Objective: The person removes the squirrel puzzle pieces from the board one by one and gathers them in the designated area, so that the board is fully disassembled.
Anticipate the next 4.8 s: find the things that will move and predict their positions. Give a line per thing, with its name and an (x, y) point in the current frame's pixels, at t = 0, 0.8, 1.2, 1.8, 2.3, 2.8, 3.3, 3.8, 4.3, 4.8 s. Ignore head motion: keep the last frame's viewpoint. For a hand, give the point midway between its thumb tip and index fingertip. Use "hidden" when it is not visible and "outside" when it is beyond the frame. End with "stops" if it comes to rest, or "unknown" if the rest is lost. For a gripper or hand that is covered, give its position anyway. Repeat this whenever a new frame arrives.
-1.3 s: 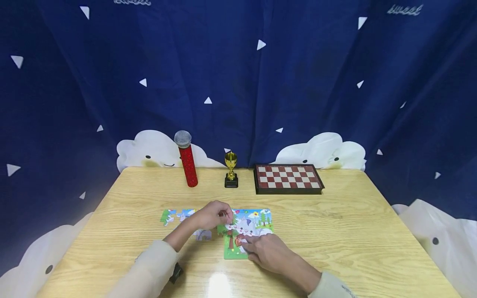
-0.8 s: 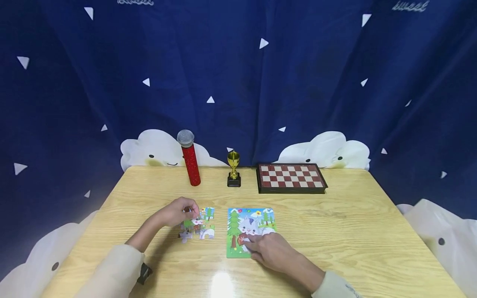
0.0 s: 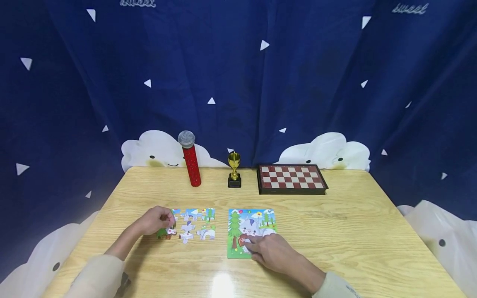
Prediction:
corner puzzle piece with squirrel tail and grass: hidden hidden (267, 249) (267, 249) (267, 249) (267, 247) (268, 246) (259, 243) (227, 242) (207, 251)
left hand: (174, 224) (186, 216) (225, 216) (263, 230) (266, 235) (267, 234) (268, 234) (257, 229) (225, 229) (209, 238)
right hand: (250, 248) (252, 249) (268, 245) (280, 246) stops

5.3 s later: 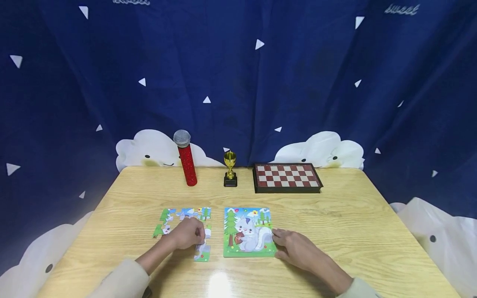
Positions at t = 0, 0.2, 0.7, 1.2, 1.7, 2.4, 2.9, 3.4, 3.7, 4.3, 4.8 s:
puzzle piece with gray squirrel body: (248, 247) (248, 247) (248, 247) (248, 247) (249, 246) (249, 244) (242, 243) (209, 241) (190, 246) (181, 252) (179, 252)
left hand: (205, 241) (207, 237) (231, 228) (247, 235) (246, 236) (247, 235) (239, 234) (207, 232) (190, 236) (180, 244) (181, 242)

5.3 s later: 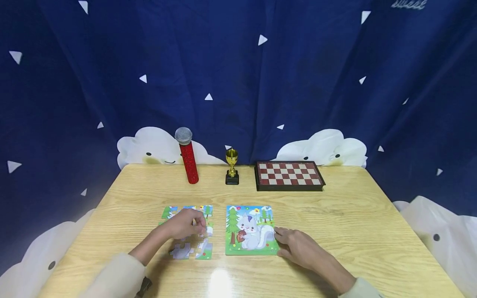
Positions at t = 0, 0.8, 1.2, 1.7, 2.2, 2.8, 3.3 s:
corner puzzle piece with tree trunk and acorn: (236, 242) (236, 242) (237, 242) (238, 241) (234, 236) (195, 234) (164, 244)
left hand: (207, 230) (239, 237) (239, 241) (239, 239) (236, 228) (196, 223) (169, 233)

